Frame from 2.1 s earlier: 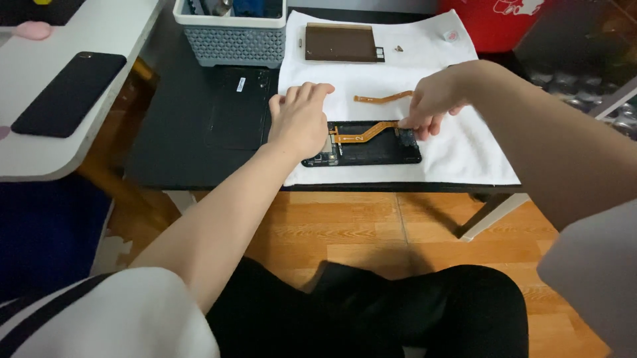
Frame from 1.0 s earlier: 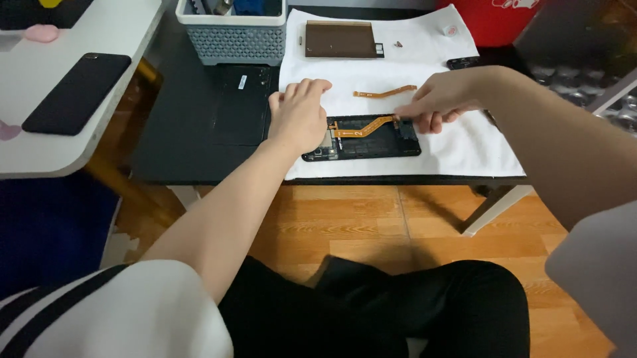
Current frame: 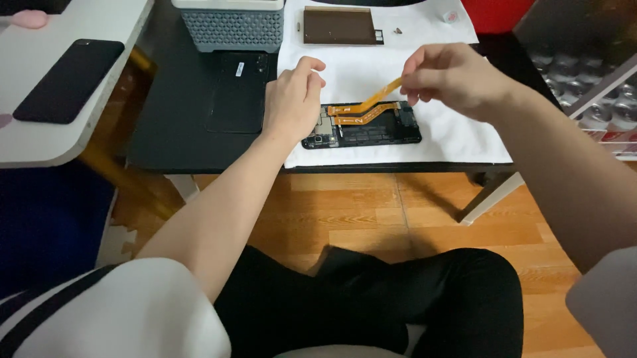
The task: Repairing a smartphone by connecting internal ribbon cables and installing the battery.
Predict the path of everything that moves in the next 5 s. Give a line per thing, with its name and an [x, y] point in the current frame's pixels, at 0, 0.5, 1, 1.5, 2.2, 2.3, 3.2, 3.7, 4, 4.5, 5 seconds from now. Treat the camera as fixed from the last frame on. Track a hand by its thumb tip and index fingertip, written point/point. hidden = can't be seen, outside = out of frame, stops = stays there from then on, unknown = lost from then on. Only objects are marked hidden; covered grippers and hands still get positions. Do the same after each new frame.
narrow orange ribbon cable: [368, 103] [369, 121] [365, 121] [365, 123] stops
left hand: [311, 73]/[322, 70] [325, 106]/[338, 78] [326, 120]/[340, 80] [327, 129]/[341, 85] [325, 124]/[359, 94] [327, 122]/[356, 89] [327, 122]/[356, 87] [328, 122]/[353, 87] stops
right hand: [404, 83]/[406, 80] [400, 91]/[400, 96] [393, 99]/[393, 97] [393, 101]/[392, 98] [395, 105]/[397, 99] [394, 107]/[399, 100] [394, 108]/[399, 103] [397, 108]/[400, 106] [392, 111]/[399, 105] [396, 118]/[395, 106] [397, 118]/[396, 110]

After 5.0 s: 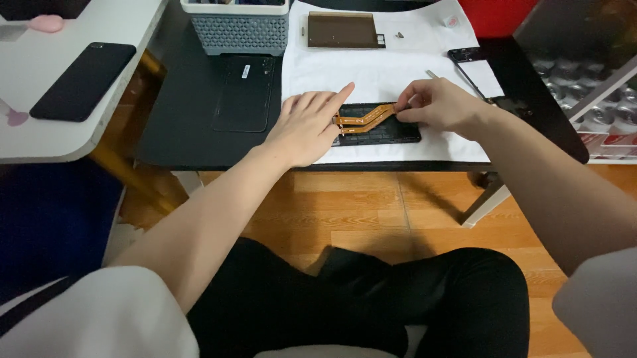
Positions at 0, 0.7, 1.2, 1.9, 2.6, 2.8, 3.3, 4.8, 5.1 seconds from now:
narrow orange ribbon cable: [368, 127] [369, 128] [368, 128] [377, 119] [370, 120] [374, 117] [394, 110] stops
left hand: [331, 124]/[352, 88] [332, 124]/[350, 91] [330, 123]/[348, 92] [366, 122]/[378, 106] [384, 123]/[383, 116] [385, 118]/[385, 115] [385, 114]/[386, 120] [380, 110]/[378, 121] [383, 113]/[382, 124]

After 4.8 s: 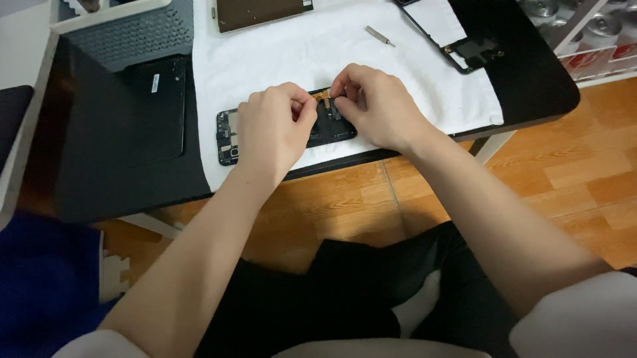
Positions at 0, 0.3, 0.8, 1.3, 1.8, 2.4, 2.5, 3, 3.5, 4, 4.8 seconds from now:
narrow orange ribbon cable: [321, 96] [321, 98] [319, 103] [317, 101] [318, 101] hidden hidden hidden hidden hidden [309, 124]
left hand: [308, 100]/[311, 112] [313, 103]/[316, 115] [318, 109]/[319, 116] [317, 107]/[321, 111] [317, 107]/[319, 111] [320, 109]/[321, 105] [324, 112]/[323, 111] [336, 107]/[328, 114] [327, 100]/[324, 109] [332, 111]/[327, 116] outside
right hand: [342, 102]/[336, 100] [342, 102]/[331, 98] [339, 100]/[324, 102] [349, 103]/[321, 95] [348, 106]/[329, 105] [348, 108]/[333, 98] [352, 104]/[337, 86] [375, 65]/[362, 55] [398, 58]/[391, 47] [396, 61]/[388, 47] [398, 58]/[386, 51]

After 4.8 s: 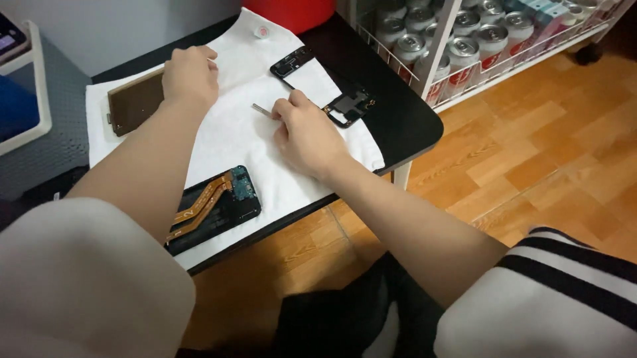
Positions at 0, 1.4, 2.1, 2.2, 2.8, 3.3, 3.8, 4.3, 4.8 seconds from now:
left hand: [210, 71]/[213, 60] [196, 193]/[198, 183] [203, 217]/[224, 203] [204, 219]/[224, 203] [209, 213]/[237, 193] [213, 212]/[232, 185] [221, 201]/[238, 189] [235, 191]/[239, 172] [148, 110]/[165, 100]
right hand: [285, 125]/[275, 120] [238, 187]/[246, 185] [239, 198]/[256, 179] [240, 199]/[258, 180] [235, 195]/[253, 188] [241, 187]/[257, 183] [239, 197]/[255, 183] [238, 182]/[252, 172] [279, 121]/[284, 118]

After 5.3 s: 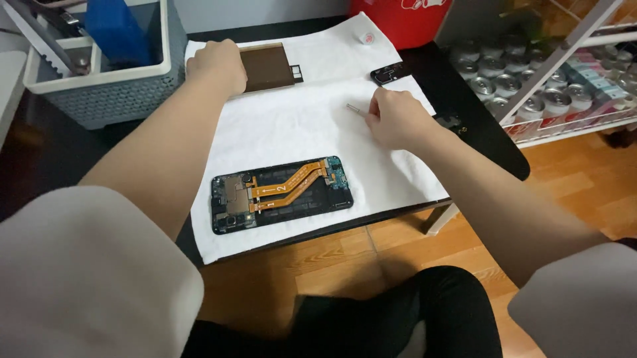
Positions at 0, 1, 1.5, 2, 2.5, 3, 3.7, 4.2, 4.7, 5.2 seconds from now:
small silver screwdriver: [357, 110] [345, 110] [351, 115] [337, 136] [330, 108] [316, 135] [326, 141] [330, 139] [337, 149] [346, 146]
tiny screw: hidden hidden hidden hidden hidden [302, 148] [313, 150] [314, 149] [321, 155] [330, 154]
left hand: [237, 78]/[234, 68] [242, 77]/[242, 83] [267, 73]/[268, 75] [272, 143]/[280, 126] [284, 162]/[277, 144] [295, 156]/[283, 142] [305, 158]/[293, 147] [309, 150]/[287, 157] [323, 158]/[310, 157] [327, 154]/[302, 157]
right hand: [369, 117]/[371, 120] [356, 126]/[356, 124] [367, 116]/[364, 110] [347, 150]/[344, 137] [328, 111]/[329, 116] [320, 125]/[319, 137] [331, 130]/[329, 142] [329, 127]/[332, 145] [332, 139]/[347, 155] [332, 137]/[336, 146]

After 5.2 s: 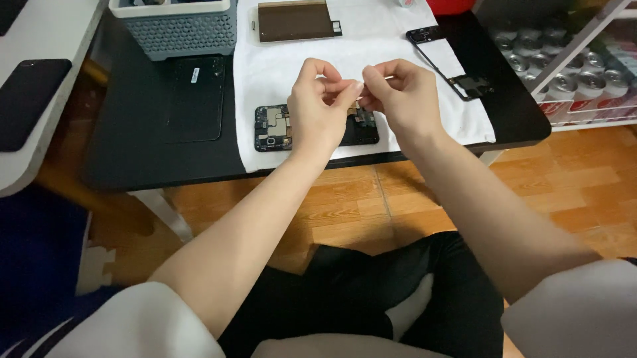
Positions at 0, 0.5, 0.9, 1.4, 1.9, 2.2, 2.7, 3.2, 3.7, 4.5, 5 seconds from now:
small silver screwdriver: [376, 81] [378, 76] [383, 70] [383, 73] [381, 72] [382, 70] [379, 87] [368, 90] stops
left hand: [359, 85]/[337, 85] [353, 85]/[334, 85] [357, 78]/[335, 85] [357, 84]/[340, 81] [358, 89]/[340, 84] [361, 90]/[342, 85] [354, 124]/[358, 121] [352, 134]/[353, 127] stops
right hand: [365, 69]/[367, 80] [372, 65]/[379, 72] [377, 58]/[372, 74] [377, 58]/[365, 77] [373, 63]/[372, 80] [374, 63]/[374, 82] [363, 89]/[365, 102] [356, 96]/[360, 108] [351, 98]/[354, 108] [350, 99]/[359, 104] [354, 98]/[363, 105]

